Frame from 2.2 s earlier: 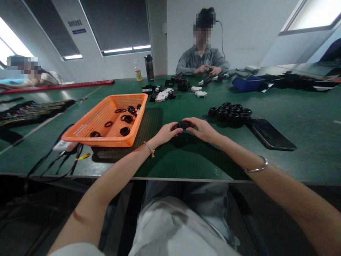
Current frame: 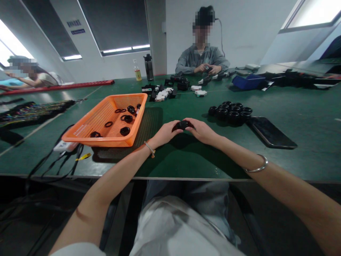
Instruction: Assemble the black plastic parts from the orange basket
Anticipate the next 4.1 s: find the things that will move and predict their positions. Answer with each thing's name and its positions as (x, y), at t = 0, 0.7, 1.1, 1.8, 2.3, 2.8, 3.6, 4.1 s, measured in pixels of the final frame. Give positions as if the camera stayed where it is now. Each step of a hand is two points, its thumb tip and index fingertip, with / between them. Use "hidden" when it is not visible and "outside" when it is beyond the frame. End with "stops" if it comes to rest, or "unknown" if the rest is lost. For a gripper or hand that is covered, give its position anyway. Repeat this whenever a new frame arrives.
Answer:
round black plastic part with ring: (183, 124) (181, 124) (182, 127) (182, 126) (182, 128) (182, 128) (199, 120) (214, 115)
left hand: (182, 131)/(182, 125) (181, 127)/(180, 130) stops
right hand: (186, 128)/(180, 123) (185, 128)/(178, 120) (184, 130)/(180, 125) (183, 126)/(181, 126) (181, 126)/(181, 126) (183, 130)/(179, 126) (195, 121)/(197, 118) (206, 116)/(210, 113)

